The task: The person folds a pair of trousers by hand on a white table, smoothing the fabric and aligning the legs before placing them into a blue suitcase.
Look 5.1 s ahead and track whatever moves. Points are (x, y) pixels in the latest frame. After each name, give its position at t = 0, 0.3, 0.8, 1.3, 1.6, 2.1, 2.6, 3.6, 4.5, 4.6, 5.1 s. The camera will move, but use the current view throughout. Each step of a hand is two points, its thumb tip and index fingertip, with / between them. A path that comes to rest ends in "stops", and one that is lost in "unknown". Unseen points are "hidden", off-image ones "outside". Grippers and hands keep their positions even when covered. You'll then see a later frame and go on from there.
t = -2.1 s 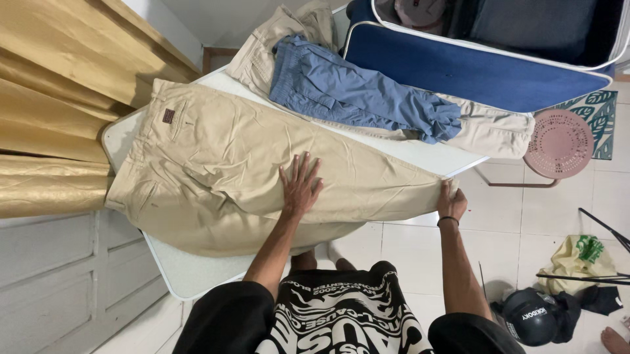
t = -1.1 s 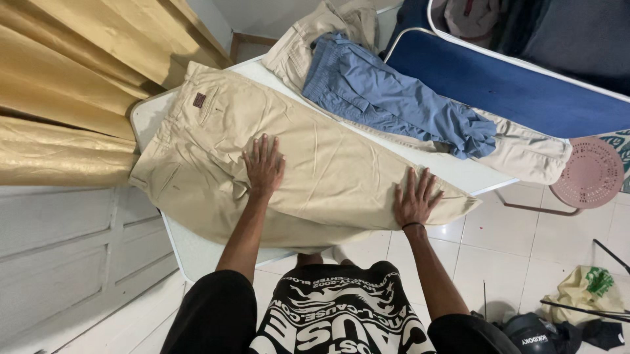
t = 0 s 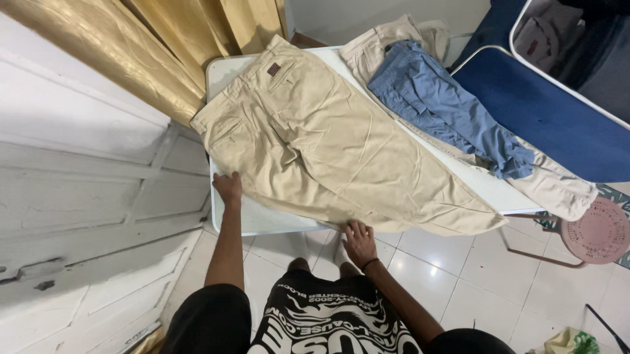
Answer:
khaki trousers: (325, 152) (331, 151) (335, 141) (351, 122) (361, 120) (370, 126) (366, 131) (370, 126) (370, 137) stops
left hand: (236, 167)/(212, 168) (240, 157)/(239, 162) (238, 139)/(234, 139) (252, 95)/(247, 89) (270, 68)/(263, 63) (307, 28)/(296, 31) (321, 94)/(315, 77) (390, 140)/(398, 130) (402, 142)/(406, 136) (405, 137)/(413, 132) (402, 136)/(413, 119)
right hand: (344, 241)/(346, 226) (357, 231)/(360, 224) (378, 216)/(379, 211) (414, 227)/(419, 208) (450, 223)/(441, 211) (484, 191)/(474, 183) (460, 210)/(476, 209) (479, 212)/(480, 204) (465, 219)/(466, 223) (479, 216)/(480, 221) (493, 211)/(496, 208)

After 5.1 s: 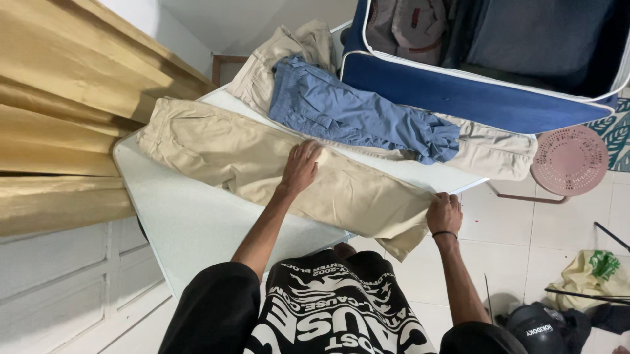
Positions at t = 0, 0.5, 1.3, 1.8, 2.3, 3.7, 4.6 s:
khaki trousers: (285, 172) (289, 174) (290, 171) (287, 171) (288, 175) (263, 170) (270, 169)
left hand: (316, 164)/(319, 145) (238, 173)/(228, 162) (231, 189)/(219, 182) (235, 173)/(222, 154) (229, 173)/(222, 155) (228, 202)/(212, 189) (258, 199)/(260, 191)
right hand: (435, 200)/(437, 195) (424, 196)/(455, 195) (434, 150)/(447, 137) (392, 173)/(408, 150) (376, 181)/(391, 161) (241, 196)/(239, 193) (250, 190)/(247, 186)

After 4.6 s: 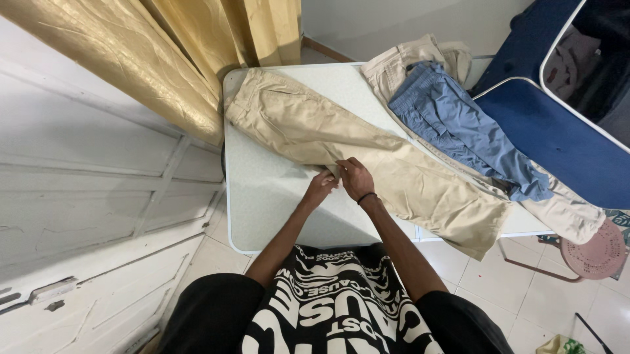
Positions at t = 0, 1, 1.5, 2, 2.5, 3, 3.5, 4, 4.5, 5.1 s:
khaki trousers: (364, 157) (362, 149) (358, 157) (351, 173) (343, 170) (337, 167) (344, 155) (352, 153) (346, 154) (345, 157)
left hand: (337, 181)/(339, 174) (336, 173)/(339, 163) (321, 194)/(323, 188) (307, 223)/(310, 211) (298, 198)/(298, 187) (279, 189)/(276, 182) (306, 182)/(287, 174) (348, 212)/(349, 200) (376, 230)/(389, 222) (385, 231)/(401, 226)
right hand: (341, 168)/(338, 163) (375, 168)/(372, 154) (365, 184)/(363, 169) (350, 219)/(345, 198) (354, 221)/(346, 202) (406, 239)/(407, 215) (434, 228)/(457, 248) (452, 219)/(476, 213) (453, 222)/(468, 236) (464, 214)/(485, 223)

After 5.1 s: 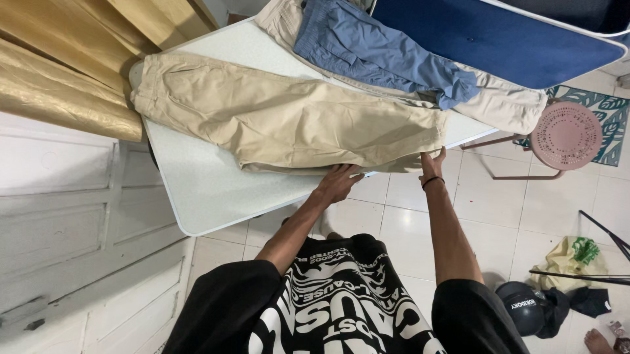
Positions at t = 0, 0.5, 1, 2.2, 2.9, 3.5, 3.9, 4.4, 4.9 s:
khaki trousers: (288, 120) (291, 118) (292, 118) (299, 124) (305, 133) (308, 125) (307, 134) (300, 130) (304, 127)
left hand: (346, 183)/(361, 175) (355, 187)/(368, 172) (312, 165)/(312, 146) (290, 171)/(288, 169) (274, 166)/(263, 137) (250, 122)/(243, 104) (205, 94)/(202, 73) (189, 79)/(190, 69) (246, 115)/(242, 92)
right hand: (421, 146)/(446, 148) (435, 149)/(449, 155) (416, 163)/(425, 165) (442, 174)/(452, 168) (315, 167)/(323, 143) (301, 130)/(305, 111) (311, 114)/(313, 92) (312, 94)/(315, 92) (278, 125)/(285, 104)

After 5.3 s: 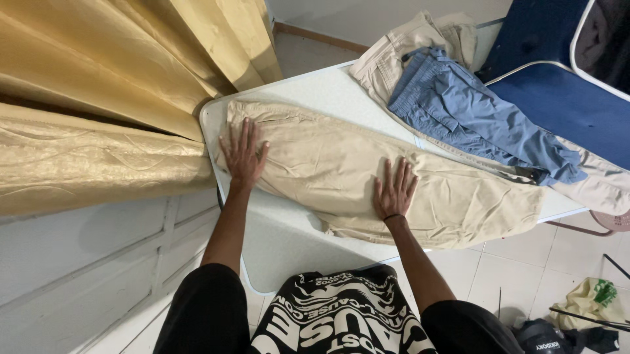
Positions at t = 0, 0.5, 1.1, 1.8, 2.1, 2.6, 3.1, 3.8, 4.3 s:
khaki trousers: (369, 179) (371, 181) (368, 179) (353, 173) (348, 173) (349, 171) (351, 171) (347, 162) (343, 163)
left hand: (268, 143)/(254, 120) (336, 178)/(333, 156) (339, 180)/(335, 155) (332, 167)/(320, 141) (388, 176)/(392, 152) (419, 176)/(428, 154) (418, 175)/(428, 153) (380, 161)/(380, 137) (328, 155)/(319, 136)
right hand: (377, 179)/(389, 159) (349, 175)/(358, 154) (408, 176)/(424, 159) (398, 178)/(411, 159) (412, 178)/(429, 161) (459, 186)/(477, 169) (446, 181)/(463, 163) (471, 181)/(491, 168) (469, 182)/(490, 168)

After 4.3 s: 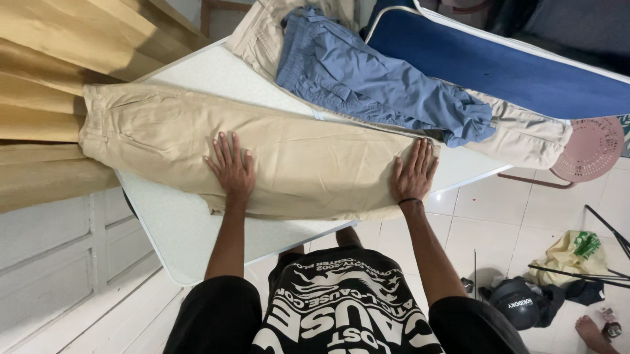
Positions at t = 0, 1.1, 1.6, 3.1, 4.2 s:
left hand: (248, 153)/(233, 134) (240, 171)/(233, 149) (211, 168)/(195, 147) (268, 187)/(263, 164) (315, 157)/(317, 135)
right hand: (398, 158)/(420, 141) (276, 179)/(277, 157) (307, 181)/(316, 161) (343, 182)/(358, 163) (365, 155)/(380, 136)

